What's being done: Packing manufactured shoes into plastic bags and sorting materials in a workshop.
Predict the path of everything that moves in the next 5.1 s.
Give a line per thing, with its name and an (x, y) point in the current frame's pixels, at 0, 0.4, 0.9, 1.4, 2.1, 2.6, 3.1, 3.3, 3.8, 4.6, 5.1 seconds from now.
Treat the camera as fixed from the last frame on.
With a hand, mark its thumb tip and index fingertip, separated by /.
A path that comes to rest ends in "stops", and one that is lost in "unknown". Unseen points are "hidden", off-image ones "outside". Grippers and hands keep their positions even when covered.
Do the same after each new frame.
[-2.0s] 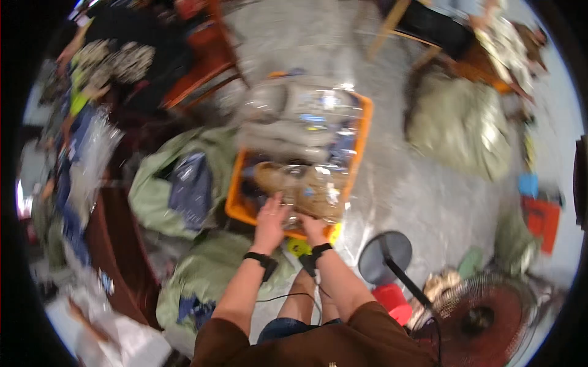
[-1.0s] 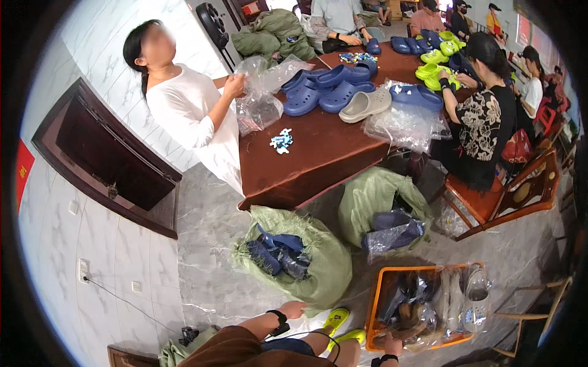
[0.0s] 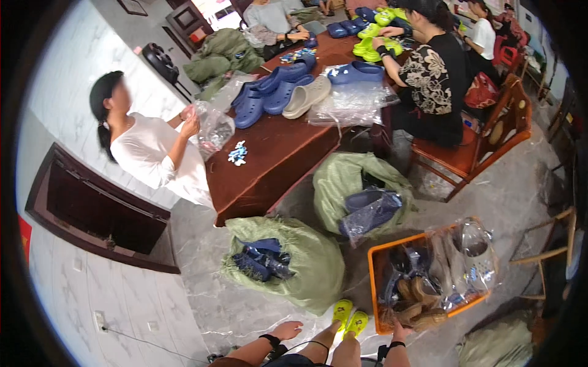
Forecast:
bagged pair of brown clogs: (418, 306) (421, 308) (394, 296) (394, 296) (394, 296) hidden hidden hidden hidden hidden hidden
green woven sack of blue clogs: (285, 261) (285, 261) (296, 261) (272, 272) (244, 263) (253, 264) (255, 248) (253, 251) (255, 230) (198, 199) (198, 199)
stack of clear plastic bags: (351, 103) (351, 103) (351, 103) (351, 103) (351, 103) (351, 103) (351, 103) (351, 103) (351, 103) (355, 105) (362, 83)
left hand: (302, 330)/(303, 324) (283, 291)/(279, 294) (273, 293)/(274, 291) (250, 308)/(251, 306) (208, 281)/(214, 277) (231, 269)/(230, 266) (238, 254)/(240, 255) (237, 262)/(238, 255) (254, 235)/(248, 236) (264, 231)/(262, 235) (254, 168)/(258, 172)
right hand: (397, 317)/(412, 317) (387, 327)/(392, 326) (306, 267)/(324, 245) (258, 248)/(258, 227) (256, 226)/(257, 222) (260, 228)/(266, 226) (354, 93)/(355, 91) (359, 105)/(366, 97) (377, 97)/(387, 95) (376, 91)/(381, 95) (386, 75)/(390, 73)

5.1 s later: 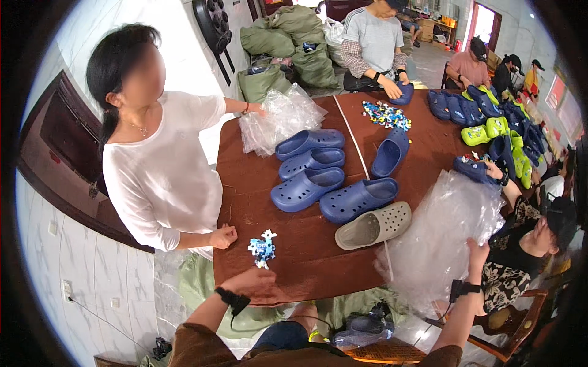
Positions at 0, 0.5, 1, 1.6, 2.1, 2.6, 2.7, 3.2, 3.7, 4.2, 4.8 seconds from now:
stack of clear plastic bags: (443, 237) (431, 198) (386, 212) (404, 191) (392, 184) (314, 245) (312, 245) (332, 250) (333, 258) (329, 250) (307, 251)
second stack of clear plastic bags: (280, 119) (280, 119) (274, 130) (291, 129) (291, 239) hidden hidden hidden hidden hidden hidden
left hand: (273, 282)/(275, 281) (257, 155)/(240, 163) (259, 141)/(252, 157) (259, 151)/(267, 150) (295, 232)/(300, 227) (291, 265)/(296, 260) (292, 268)/(297, 264) (291, 282)/(299, 279) (272, 319)/(266, 319) (310, 236)/(302, 231) (285, 234)/(289, 232)
right hand: (469, 240)/(474, 234) (487, 228)/(482, 219) (431, 235)/(421, 231) (454, 227)/(444, 217) (469, 189)/(456, 175) (327, 236)/(327, 212) (320, 239)/(320, 216) (368, 240)/(371, 238) (365, 252)/(386, 246) (353, 257)/(389, 263) (337, 269)/(352, 272)

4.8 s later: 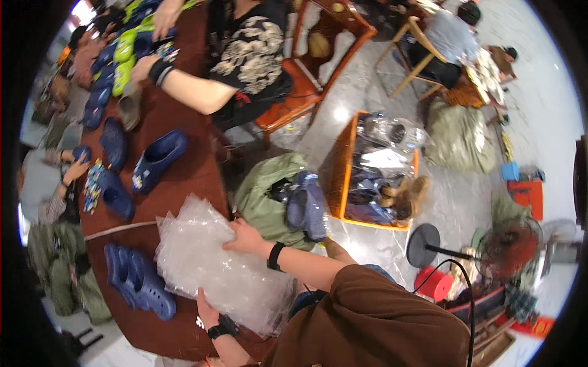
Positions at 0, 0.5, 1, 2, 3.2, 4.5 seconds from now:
stack of clear plastic bags: (221, 266) (261, 227) (412, 206) (479, 111) outside outside
left hand: (205, 291)/(204, 284) (216, 255)/(223, 245) (340, 222)/(340, 209) (466, 115)/(461, 114) outside outside
right hand: (226, 244)/(231, 226) (301, 223)/(298, 203) (470, 232)/(475, 215) (496, 125)/(493, 116) outside outside

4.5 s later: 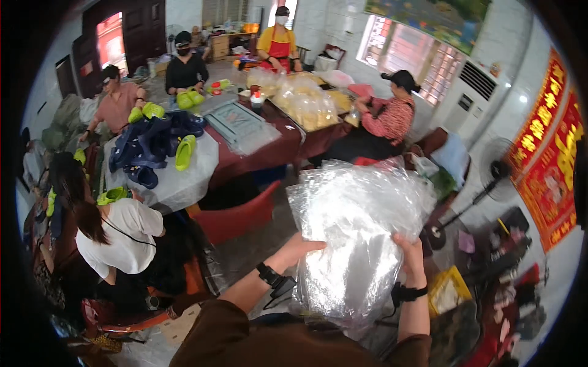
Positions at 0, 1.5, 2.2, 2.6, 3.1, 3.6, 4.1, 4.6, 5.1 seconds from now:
stack of clear plastic bags: (356, 239) (218, 139) (216, 143) (217, 144) (218, 148) (217, 153) (226, 159) (236, 160) (245, 156)
gray plastic panel with lace pattern: (235, 122) (235, 122) (235, 122) (232, 120) (232, 123) (231, 111) (230, 107) stops
left hand: (325, 244)/(328, 232) (244, 137)/(223, 133) (224, 145)/(215, 138) (230, 146)/(220, 138) (235, 152)/(223, 147) (238, 158)/(225, 150) (249, 156)/(242, 150) (255, 152)/(250, 148) (247, 147)/(245, 143)
right hand: (396, 235)/(397, 228) (231, 139)/(230, 141) (261, 157)/(257, 157) (241, 136)/(241, 140) (247, 132)/(244, 142) (246, 116)/(241, 128) (243, 111)/(237, 123) (238, 112)/(234, 120) (240, 119)/(237, 127)

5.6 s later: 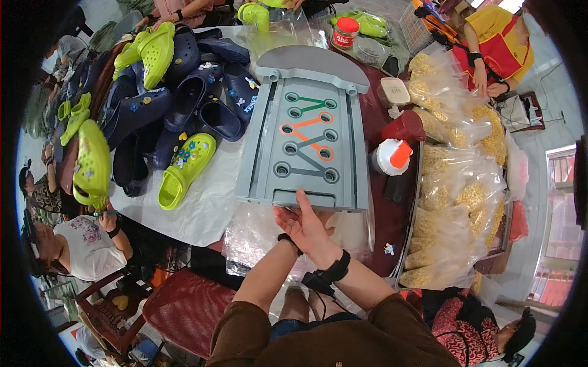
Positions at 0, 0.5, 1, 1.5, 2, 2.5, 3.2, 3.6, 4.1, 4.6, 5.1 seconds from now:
gray plastic panel with lace pattern: (308, 130) (308, 128) (305, 132) (304, 136) (311, 164) (311, 164) hidden hidden hidden hidden hidden
left hand: (292, 202)/(302, 187) (300, 194)/(313, 183) (324, 238)/(335, 224) (301, 280)/(308, 266) (234, 353)/(223, 345) outside (148, 365)/(144, 361) (114, 342)/(115, 340) (72, 293)/(70, 289) (55, 260)/(55, 257) (49, 239)/(49, 236)
right hand: (300, 192)/(285, 199) (302, 193)/(284, 202) (300, 199)/(285, 205) (310, 199)/(295, 207) (311, 200)/(310, 210) (180, 354)/(178, 350) (119, 346)/(119, 343) (84, 320)/(85, 317) (55, 275)/(56, 272) (39, 237)/(40, 235) (41, 209)/(40, 207)

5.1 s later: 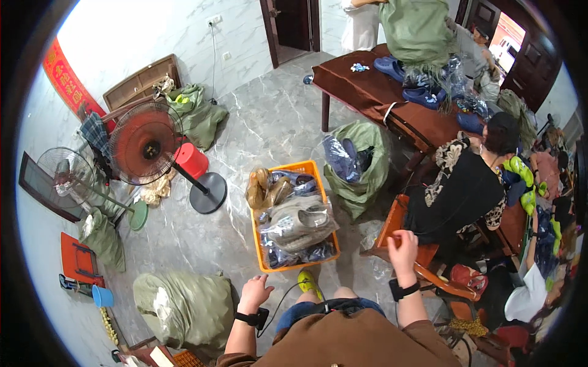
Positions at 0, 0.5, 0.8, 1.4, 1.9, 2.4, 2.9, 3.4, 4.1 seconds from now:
green woven sack of blue clogs: (415, 32) (415, 32) (415, 32) (415, 32) (415, 32) (415, 32) (415, 32) (415, 32) (415, 4)
left hand: (273, 288)/(266, 276) (264, 289)/(259, 280) (252, 285)/(247, 277) (258, 245)/(254, 236) (309, 199)/(306, 194) (350, 124)/(351, 120) (371, 71)/(362, 70) (381, 49)/(376, 59) (392, 10)/(387, 14)
right hand: (390, 240)/(397, 236) (396, 249)/(402, 245) (395, 249)/(402, 245) (390, 247)/(400, 244) (386, 209)/(398, 208) (393, 147)/(401, 146) (390, 138)/(397, 143) (390, 144)/(396, 153) (383, 142)/(390, 148)

